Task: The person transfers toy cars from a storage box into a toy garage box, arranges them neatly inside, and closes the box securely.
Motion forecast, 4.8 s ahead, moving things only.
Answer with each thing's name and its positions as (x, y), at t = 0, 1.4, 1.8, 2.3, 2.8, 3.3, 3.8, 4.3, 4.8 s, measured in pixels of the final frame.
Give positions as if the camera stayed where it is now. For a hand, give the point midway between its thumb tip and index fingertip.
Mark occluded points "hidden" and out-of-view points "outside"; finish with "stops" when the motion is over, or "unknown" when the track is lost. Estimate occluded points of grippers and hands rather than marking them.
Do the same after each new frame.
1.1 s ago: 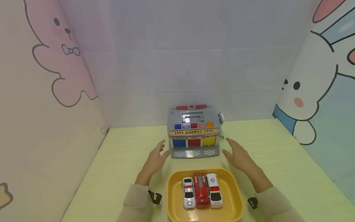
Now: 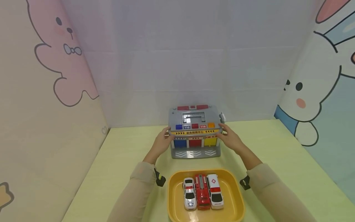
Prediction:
right hand: (217, 128) (214, 124) (214, 124) (214, 124) (217, 128) (221, 135) (223, 146) (220, 160) (217, 173)

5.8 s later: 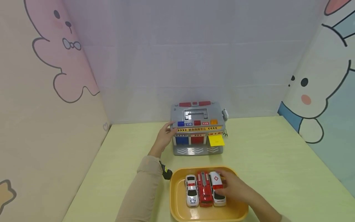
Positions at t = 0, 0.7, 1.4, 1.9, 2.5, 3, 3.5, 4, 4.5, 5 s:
white toy ambulance: (217, 188) (217, 190) (217, 188) (221, 185) (226, 177) (229, 170) (232, 164) (233, 160) (233, 155) (230, 152)
right hand: (213, 182) (212, 184) (213, 182) (215, 178) (222, 169) (227, 161) (229, 157) (231, 152) (231, 149) (229, 147)

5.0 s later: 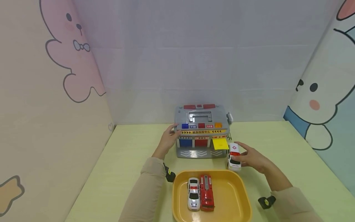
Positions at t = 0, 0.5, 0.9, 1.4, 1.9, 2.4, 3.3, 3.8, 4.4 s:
white toy ambulance: (234, 156) (230, 156) (225, 157) (222, 157) (220, 156) (218, 155) (217, 152) hidden hidden
right hand: (233, 151) (228, 151) (224, 152) (220, 150) (220, 150) (219, 149) (223, 150) (223, 146) (226, 146)

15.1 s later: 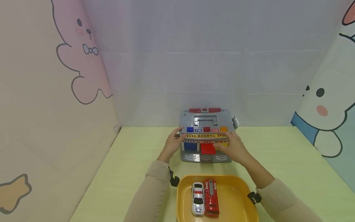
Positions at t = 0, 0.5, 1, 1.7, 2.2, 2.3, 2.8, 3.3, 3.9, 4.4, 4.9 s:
right hand: (215, 139) (215, 146) (215, 155) (215, 169) (215, 179) (214, 182) (212, 188) (210, 191) (209, 191) (209, 192) (208, 196)

